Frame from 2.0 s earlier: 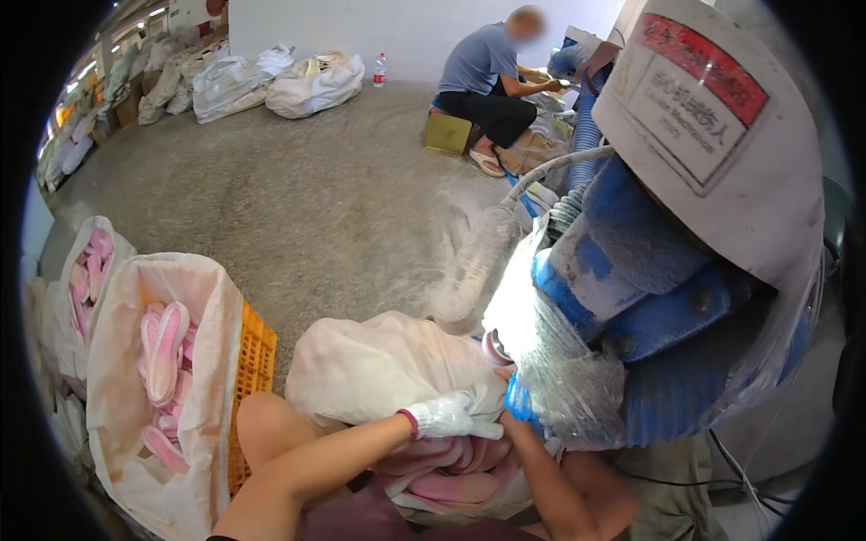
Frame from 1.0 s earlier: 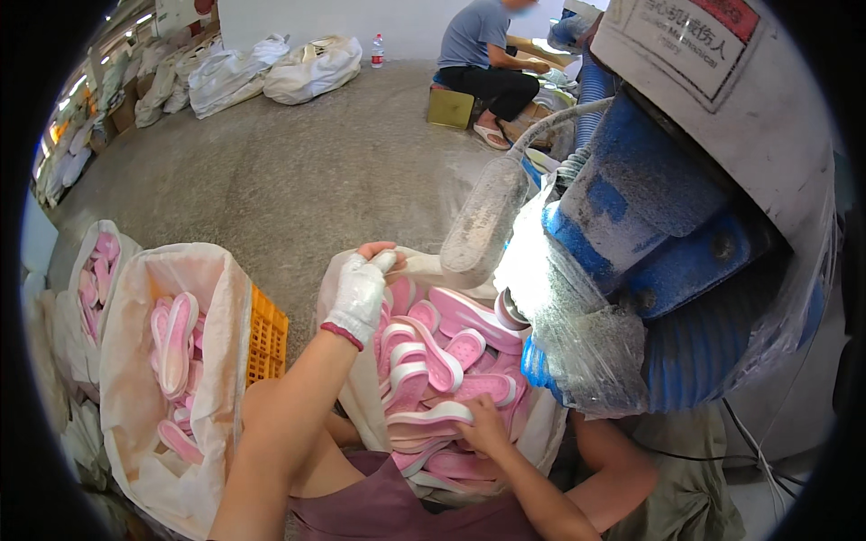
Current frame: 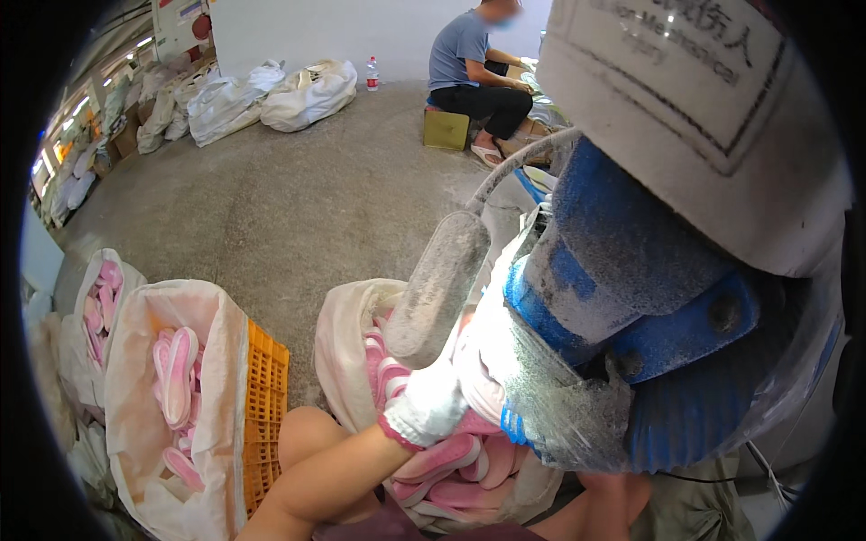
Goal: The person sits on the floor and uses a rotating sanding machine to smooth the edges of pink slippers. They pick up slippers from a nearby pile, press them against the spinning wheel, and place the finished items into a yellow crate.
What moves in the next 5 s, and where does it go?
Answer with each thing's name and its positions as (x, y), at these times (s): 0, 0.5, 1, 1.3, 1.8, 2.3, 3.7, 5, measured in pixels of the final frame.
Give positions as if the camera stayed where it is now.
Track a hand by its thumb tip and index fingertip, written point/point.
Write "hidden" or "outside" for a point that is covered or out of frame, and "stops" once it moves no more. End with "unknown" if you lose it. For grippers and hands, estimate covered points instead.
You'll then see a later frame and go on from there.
pink and white slipper sole: (498, 392) (509, 436) (519, 422) (511, 443) (502, 408) (509, 435) (494, 427) (221, 301)
left hand: (472, 340)/(482, 310) (461, 352)/(486, 339) (470, 326)/(494, 313) (442, 354)/(479, 345) (454, 327)/(484, 314) (464, 333)/(491, 321) (483, 362)/(494, 338) (367, 325)/(375, 308)
right hand: (582, 422)/(589, 403) (584, 468)/(601, 445) (589, 462)/(602, 438) (574, 488)/(586, 461) (593, 437)/(599, 412) (552, 456)/(557, 432) (504, 511)/(524, 479) (451, 411)/(466, 387)

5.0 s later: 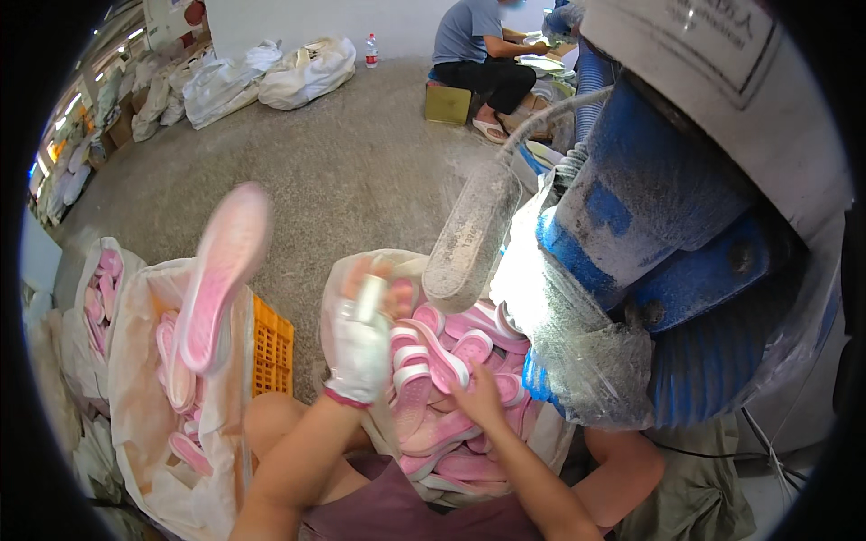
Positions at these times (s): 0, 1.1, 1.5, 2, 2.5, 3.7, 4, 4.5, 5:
pink and white slipper sole: (223, 277) (177, 371) stops
pink and white slipper sole: (437, 356) (500, 346) (528, 388) (533, 387) (524, 391) (500, 331) (494, 274) (510, 392) (485, 288)
left hand: (374, 293)/(381, 276) (491, 310)/(495, 277) (486, 311)/(503, 295) (479, 295)/(498, 278) (448, 295)/(489, 291) (467, 310)/(483, 318) (485, 312)/(491, 290) (479, 326)/(494, 309) (469, 264)/(481, 244)
right hand: (456, 381)/(470, 357) (603, 394)/(602, 375) (586, 426)/(603, 400) (588, 432)/(603, 405) (588, 423)/(601, 397) (532, 351)/(526, 333) (538, 328)/(533, 315) (526, 471)/(541, 442) (527, 381)/(534, 356)

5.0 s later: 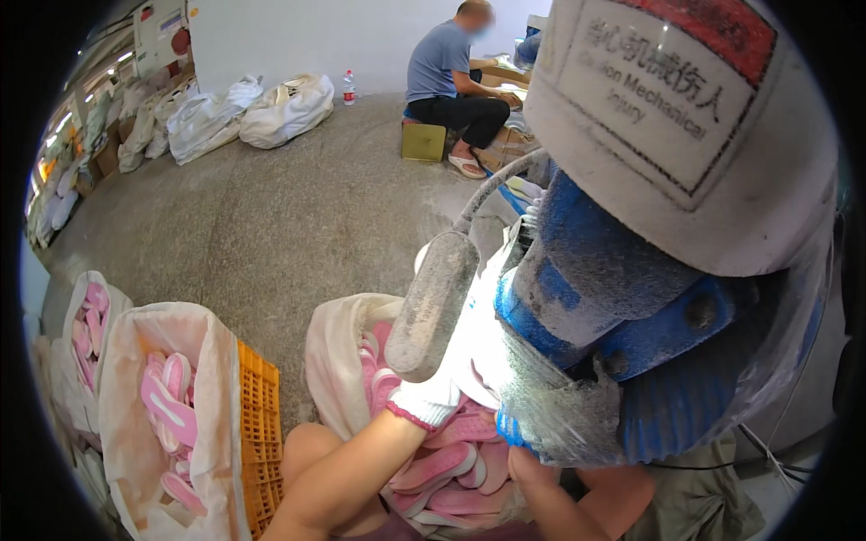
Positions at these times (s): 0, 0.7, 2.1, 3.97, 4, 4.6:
pink and white slipper sole: (463, 338) (252, 294) (170, 379) stops
pink and white slipper sole: hidden (460, 429) (490, 408) (513, 437) (514, 439) (472, 365)
left hand: (449, 310)/(461, 290) (345, 335)/(342, 313) (455, 352)/(468, 330) (454, 338)/(482, 325) (454, 338)/(483, 325) (456, 364)/(461, 358)
right hand: (512, 419)/(518, 395) (461, 447)/(474, 429) (573, 432)/(580, 414) (573, 444)/(582, 412) (570, 447)/(578, 416) (515, 401)/(521, 377)

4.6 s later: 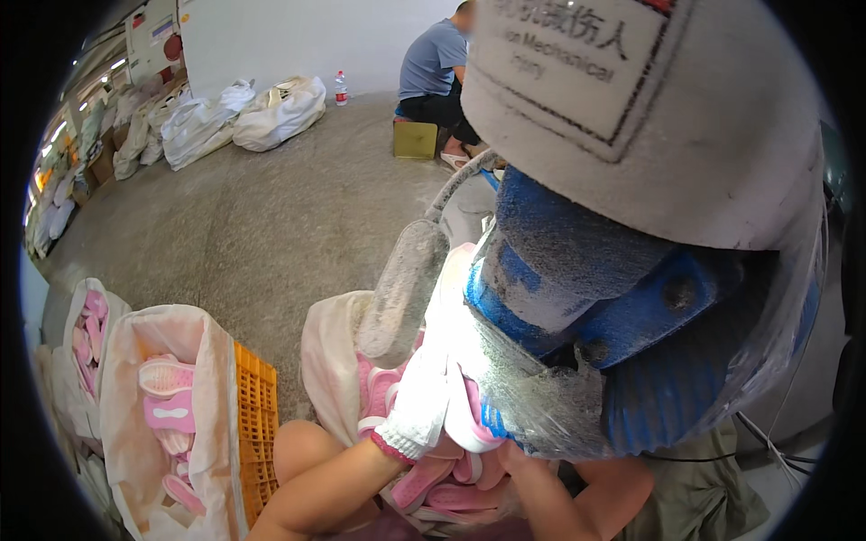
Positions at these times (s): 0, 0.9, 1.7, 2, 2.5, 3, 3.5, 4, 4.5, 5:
pink and white slipper sole: (463, 358) (479, 415) (429, 356) (443, 398) (483, 426) (442, 377) (149, 360) (168, 391) stops
pink and white slipper sole: hidden hidden hidden hidden hidden (417, 443) (403, 445) (456, 403) (475, 399) (488, 400)
left hand: (446, 357)/(451, 351) (459, 373)/(462, 351) (388, 338)/(420, 326) (395, 357)/(440, 349) (411, 327)/(445, 321) (404, 340)/(417, 324) (362, 351)/(362, 330) (431, 380)/(434, 376) (446, 359)/(440, 323) (449, 344)/(462, 321)
right hand: (507, 393)/(513, 369) (495, 503)/(509, 470) (450, 449)/(472, 401) (465, 489)/(496, 446) (531, 495)/(548, 457) (481, 456)/(498, 424) (441, 456)/(447, 436) (488, 454)/(493, 433) (573, 426)/(575, 409) (572, 417)/(581, 399)

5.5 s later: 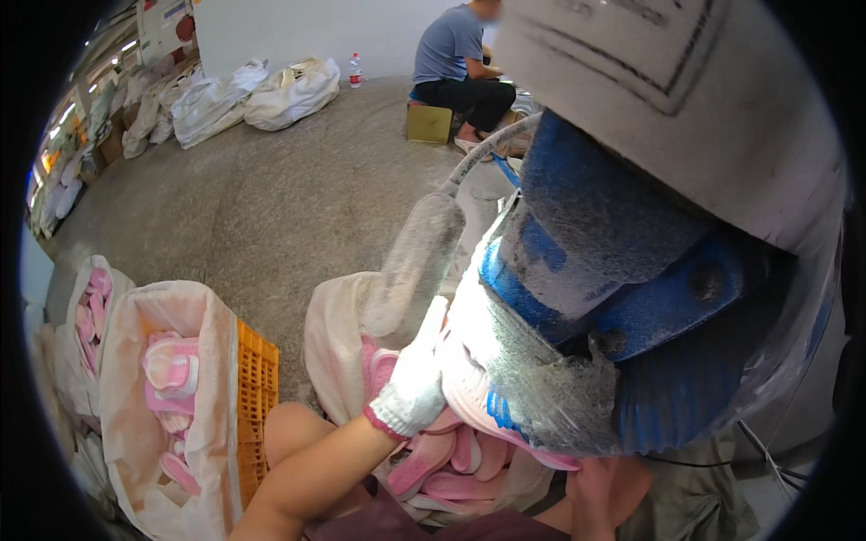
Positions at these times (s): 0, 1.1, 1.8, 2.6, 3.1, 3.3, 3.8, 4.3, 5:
pink and white slipper sole: (498, 410) (492, 392) (473, 388) (500, 410) (472, 358) (453, 309) (432, 360) (464, 397) (449, 368)
left hand: (438, 320)/(463, 308) (447, 317)/(480, 302) (443, 333)/(458, 335) (458, 334)/(479, 315) (453, 335)/(470, 317) (434, 301)/(450, 282) (404, 342)/(425, 326) (402, 316)/(433, 305) (434, 350)/(438, 334)
right hand: (576, 446)/(594, 424) (579, 426)/(587, 400) (503, 424)/(512, 403) (534, 456)/(513, 439) (503, 440)/(505, 416) (496, 408)/(505, 382) (441, 453)/(478, 406) (502, 483)/(522, 444) (463, 449)/(485, 414)

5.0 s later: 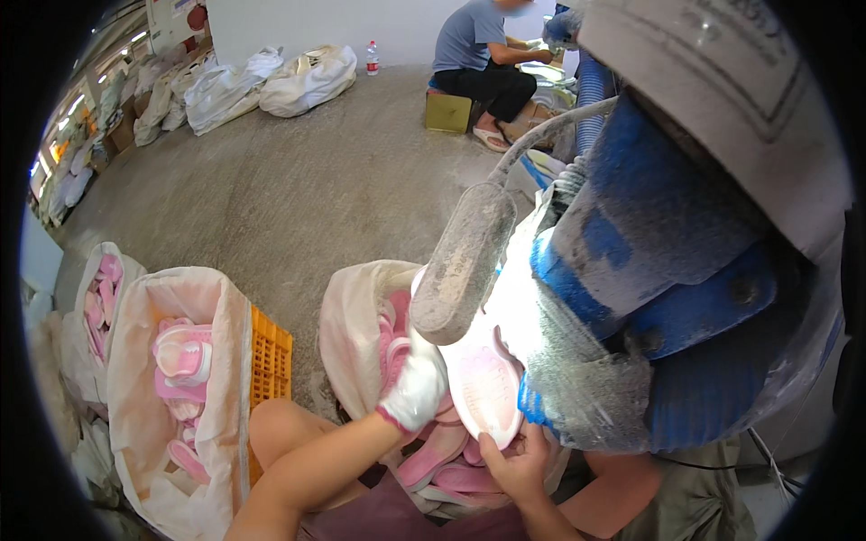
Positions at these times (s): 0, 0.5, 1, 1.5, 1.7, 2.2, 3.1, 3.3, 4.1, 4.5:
pink and white slipper sole: (472, 358) (163, 325) (172, 346) stops
pink and white slipper sole: hidden (472, 405) (490, 394) (510, 373) (498, 352) (515, 406) (515, 394) (527, 405) (492, 340) (507, 313)
left hand: (455, 340)/(459, 323) (406, 317)/(413, 306) (422, 321)/(454, 324) (493, 324)/(493, 289) (484, 309)/(489, 272) (456, 312)/(490, 302) (467, 311)/(496, 294) (476, 308)/(503, 293) (466, 323)/(475, 313) (492, 314)/(503, 291)
right hand: (482, 441)/(505, 405) (503, 400)/(514, 387) (543, 442)/(551, 423) (581, 415)/(594, 396) (570, 397)/(584, 378) (571, 455)/(578, 435) (610, 423)/(618, 401) (607, 427)/(613, 404) (529, 365)/(531, 348) (526, 359)/(514, 345)

